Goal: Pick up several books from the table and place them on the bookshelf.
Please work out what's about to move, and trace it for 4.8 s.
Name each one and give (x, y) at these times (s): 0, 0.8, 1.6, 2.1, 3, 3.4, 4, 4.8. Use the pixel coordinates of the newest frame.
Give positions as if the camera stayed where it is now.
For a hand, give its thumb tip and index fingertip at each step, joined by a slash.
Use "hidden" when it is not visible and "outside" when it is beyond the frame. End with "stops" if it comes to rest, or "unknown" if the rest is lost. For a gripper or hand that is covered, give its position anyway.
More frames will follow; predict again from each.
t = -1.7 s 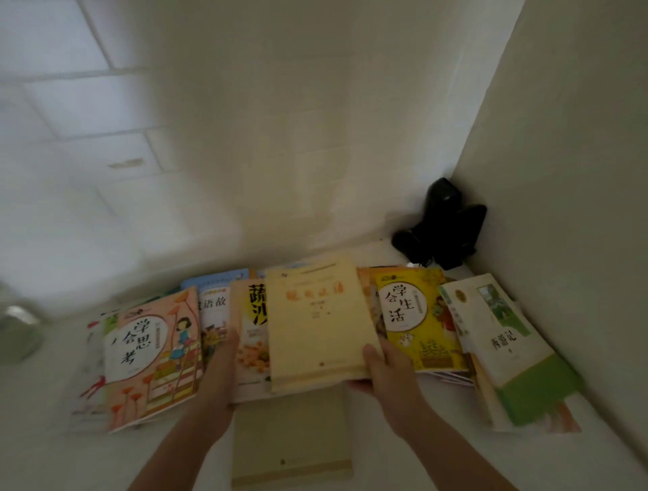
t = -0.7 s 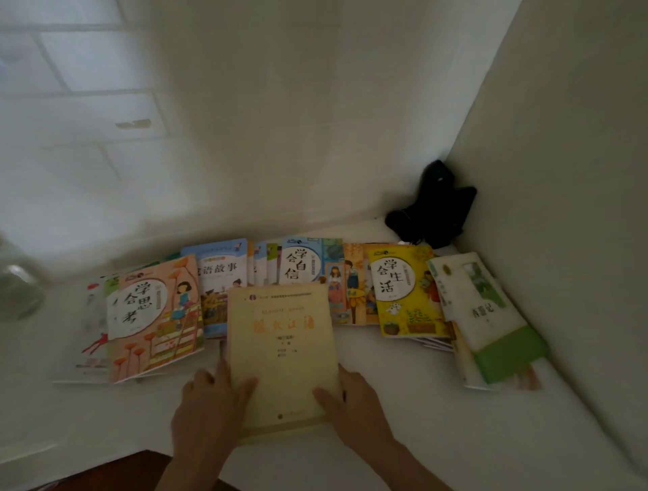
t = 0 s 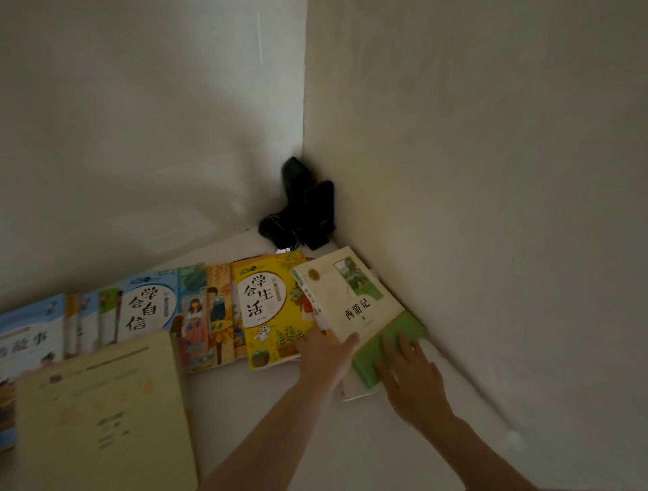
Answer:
stack of cream and orange textbooks: (106, 425) (106, 425) outside (143, 346) (172, 361) (174, 371) (162, 386) (143, 392)
white and green Journey to the West book: (358, 312) (224, 314) (86, 443) (108, 436) (144, 441) (140, 449) (128, 461) (133, 455)
left hand: (358, 330)/(332, 335) (186, 337)/(174, 328) (66, 451)/(62, 430) (91, 471)/(84, 421) (115, 482)/(107, 415) (114, 488)/(102, 427) (72, 489)/(66, 399) outside
right hand: (377, 358)/(385, 333) (272, 324)/(270, 316) (107, 431)/(164, 396) (164, 439)/(185, 368) (151, 452)/(194, 388) (156, 462)/(194, 396) (171, 464)/(204, 392) (174, 457)/(194, 378)

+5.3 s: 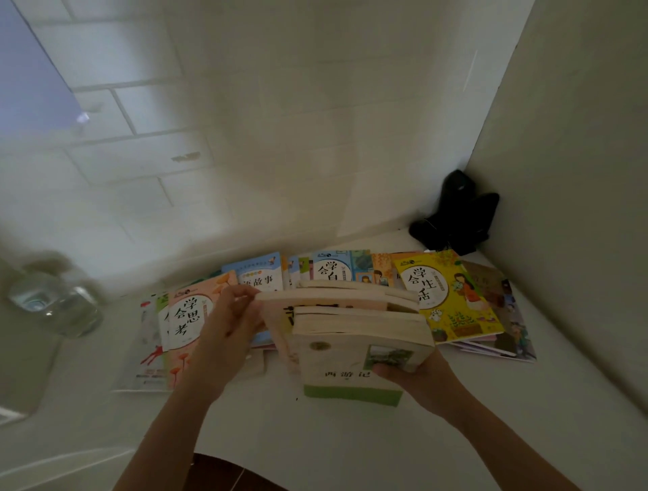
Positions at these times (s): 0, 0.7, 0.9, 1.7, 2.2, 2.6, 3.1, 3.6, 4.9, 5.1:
stack of cream and orange textbooks: (358, 329) (359, 334) (356, 333) (358, 329) (359, 326) (356, 320) (358, 311) (370, 317) (357, 327) (358, 326)
white and green Journey to the West book: (356, 366) (356, 370) (353, 369) (355, 373) (354, 364) (353, 361) (353, 357) (308, 366) (359, 276) (358, 273)
pink salad cookbook: (294, 319) (203, 300) (252, 261) (357, 292) (357, 285) (356, 282) (356, 275) (359, 283) stops
left hand: (259, 301)/(261, 298) (170, 294)/(173, 274) (223, 268)/(224, 247) (288, 300)/(323, 303) (328, 366)/(306, 322) (322, 363)/(302, 342) (326, 362)/(302, 350) (285, 380)/(282, 355) (309, 290)/(326, 296) (334, 381)/(316, 320)
right hand: (376, 372)/(389, 330) (377, 373)/(389, 328) (374, 369)/(392, 323) (371, 362)/(382, 337) (368, 372)/(384, 333) (376, 384)/(385, 334) (379, 379)/(392, 328) (387, 359)/(391, 329) (384, 353)/(389, 347) (385, 352)/(386, 330)

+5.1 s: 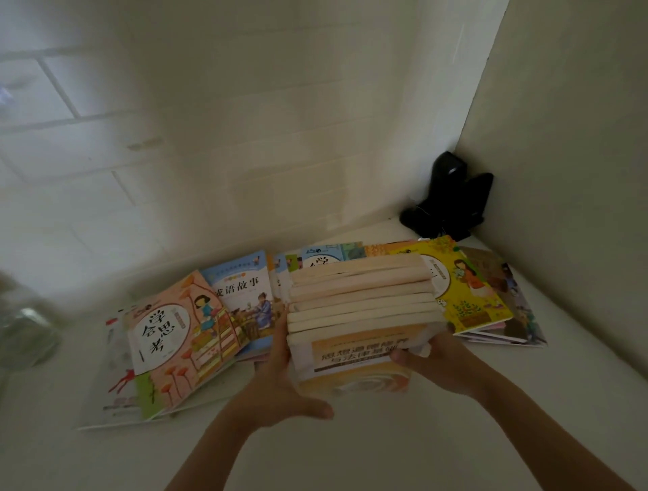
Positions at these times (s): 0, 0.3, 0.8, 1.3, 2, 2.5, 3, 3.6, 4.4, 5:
right hand: (393, 352)/(392, 328) (372, 376)/(373, 352) outside unknown

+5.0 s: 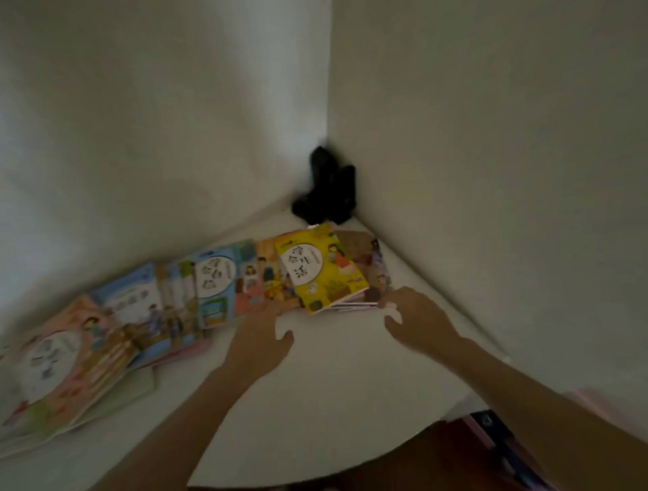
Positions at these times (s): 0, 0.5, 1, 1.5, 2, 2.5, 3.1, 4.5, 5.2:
stack of children's books with yellow cover: (320, 267) (321, 271) (352, 273) (348, 305) (352, 310) (286, 302) (246, 282) (281, 322) (285, 320)
left hand: (291, 330)/(288, 306) (316, 282)/(306, 282) (337, 273)/(324, 263) (333, 317)/(318, 296) (329, 328)/(316, 305) (277, 309)/(264, 295) (238, 288)/(215, 286) (268, 347)/(256, 321) (264, 343)/(245, 308)
right hand: (385, 316)/(379, 302) (348, 276)/(352, 274) (356, 274)/(364, 272) (353, 323)/(373, 299) (357, 329)/(370, 305) (298, 305)/(309, 299) (252, 282)/(273, 274) (287, 337)/(304, 305) (301, 337)/(309, 314)

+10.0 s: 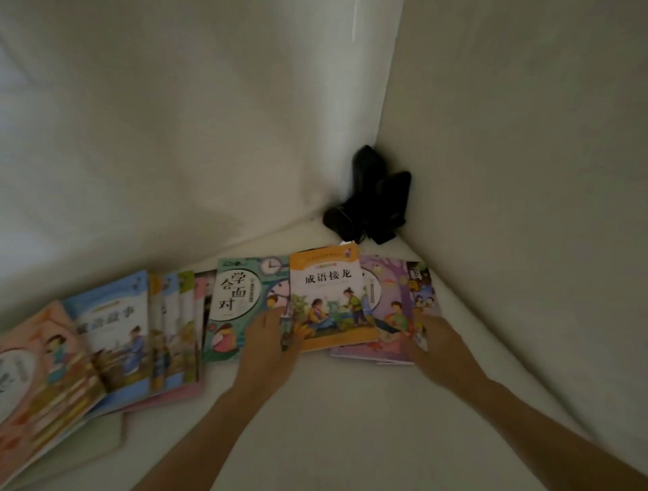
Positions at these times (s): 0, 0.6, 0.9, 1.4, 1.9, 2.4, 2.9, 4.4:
stack of children's books with orange and white cover: (332, 297) (364, 299) (379, 306) (377, 301) (260, 308) (281, 310) (413, 305) (416, 349)
left hand: (300, 328)/(284, 306) (366, 333)/(345, 296) (372, 322)/(348, 297) (352, 299)/(343, 285) (247, 303)/(213, 284) (267, 290)/(253, 275) (403, 291)/(386, 278) (382, 376)/(363, 321)
right hand: (398, 331)/(407, 326) (393, 322)/(396, 332) (399, 311)/(413, 314) (393, 291)/(398, 284) (277, 292)/(295, 281) (292, 305)/(307, 290) (421, 300)/(434, 305) (438, 377)/(452, 357)

